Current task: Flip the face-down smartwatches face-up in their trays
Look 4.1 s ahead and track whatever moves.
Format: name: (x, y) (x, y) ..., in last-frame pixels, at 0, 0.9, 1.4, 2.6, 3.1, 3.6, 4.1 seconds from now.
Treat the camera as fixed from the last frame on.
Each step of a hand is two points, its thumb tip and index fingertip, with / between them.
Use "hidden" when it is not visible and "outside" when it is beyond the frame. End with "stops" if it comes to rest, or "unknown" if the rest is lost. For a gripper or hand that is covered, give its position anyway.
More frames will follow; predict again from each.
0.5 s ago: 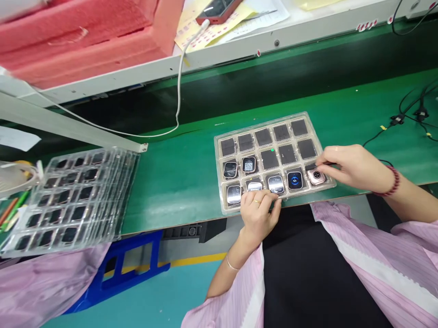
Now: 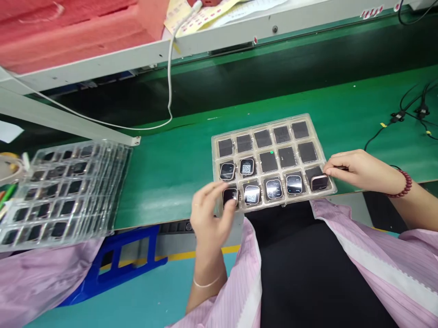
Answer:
clear plastic watch tray: (272, 162) (263, 142) (253, 104) (251, 107) stops
pink smartwatch: (319, 182) (284, 112) stops
pink smartwatch: hidden hidden (295, 131) (295, 131) (295, 131) (298, 132) (304, 139)
left hand: (235, 198)/(231, 186) (215, 180)/(213, 158) (221, 125)/(219, 117) (249, 130)/(250, 126) (248, 130)/(254, 136) (244, 134)/(253, 133) (248, 143)/(256, 139)
right hand: (324, 171)/(331, 180) (325, 153)/(318, 141) (292, 110)/(294, 109) (318, 55)/(320, 60) (308, 132)/(306, 137) (306, 123)/(308, 129) (304, 130)/(311, 134)

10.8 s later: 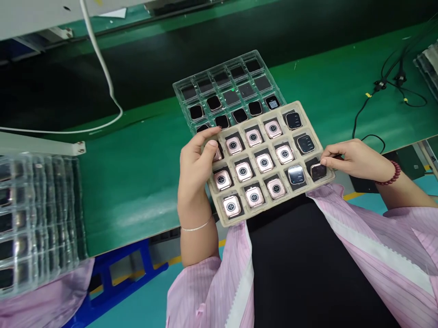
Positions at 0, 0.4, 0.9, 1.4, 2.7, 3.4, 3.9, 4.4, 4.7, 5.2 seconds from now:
left hand: (214, 138)/(217, 130) (173, 122)/(193, 115) (160, 126)/(189, 116) (162, 133)/(180, 116) (156, 130)/(180, 120) (159, 132)/(176, 120) (164, 133)/(177, 115) (164, 133)/(178, 115) (162, 132)/(177, 117) (160, 132)/(174, 113)
right hand: (321, 161)/(326, 167) (320, 162)/(325, 167) (297, 152)/(297, 157) (292, 142)/(296, 148) (277, 117)/(286, 124) (258, 128)/(260, 133) (258, 122)/(263, 129) (257, 123)/(267, 131) (253, 123)/(265, 128) (272, 159)/(278, 165)

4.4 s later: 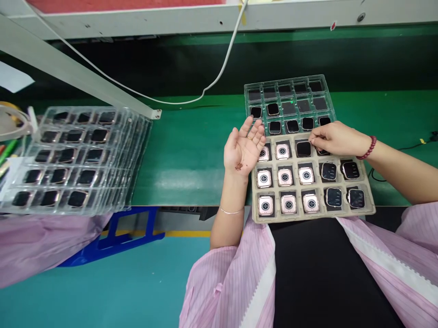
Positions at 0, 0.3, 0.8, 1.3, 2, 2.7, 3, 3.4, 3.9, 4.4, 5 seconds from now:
right hand: (312, 140)/(318, 149) (308, 138)/(316, 145) (318, 175)/(320, 182) unknown

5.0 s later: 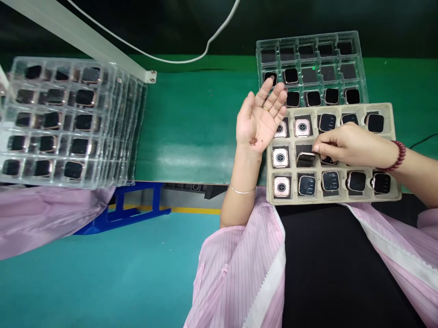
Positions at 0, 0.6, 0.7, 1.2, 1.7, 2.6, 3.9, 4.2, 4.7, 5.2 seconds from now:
left hand: (250, 91)/(269, 75) (250, 91)/(268, 74) (251, 90)/(268, 73) (252, 90)/(271, 74) (252, 92)/(271, 77) (231, 95)/(244, 86) (227, 91)/(248, 79) stops
right hand: (313, 147)/(323, 159) (310, 154)/(317, 160) (310, 153)/(317, 160) (313, 122)/(315, 130) (308, 121)/(322, 130) (289, 118)/(298, 128) (291, 161)/(297, 166) (288, 158)/(296, 166) (289, 148)/(301, 159) (286, 152)/(298, 158)

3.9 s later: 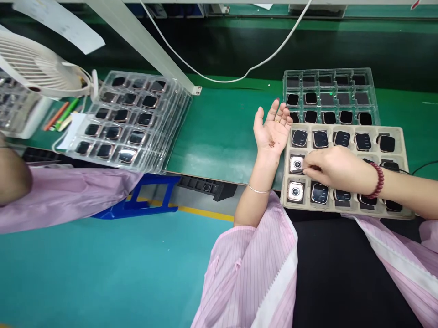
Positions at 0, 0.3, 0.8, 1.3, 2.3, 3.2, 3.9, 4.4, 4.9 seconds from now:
beige watch tray: (345, 170) (345, 170) (345, 170) (345, 170) (345, 170) (342, 167) (366, 103) (330, 99) (328, 100)
pink smartwatch: (297, 164) (297, 165) (297, 166) (298, 167) (293, 96) stops
pink smartwatch: (296, 191) (296, 191) (296, 191) (296, 191) (297, 194) (292, 115) stops
left hand: (259, 107)/(277, 99) (259, 106)/(276, 98) (259, 107)/(278, 98) (259, 107)/(277, 98) (259, 106)/(276, 101) (259, 104)/(277, 101) (247, 107)/(260, 100) (250, 107)/(264, 100) (253, 105)/(271, 103)
right hand: (306, 168)/(311, 174) (304, 165)/(311, 173) (305, 157)/(315, 167) (303, 159)/(313, 166) (306, 191)/(314, 199) (333, 203)/(336, 181) (352, 137)/(356, 105) (321, 123)/(320, 105) (394, 146)/(387, 150)

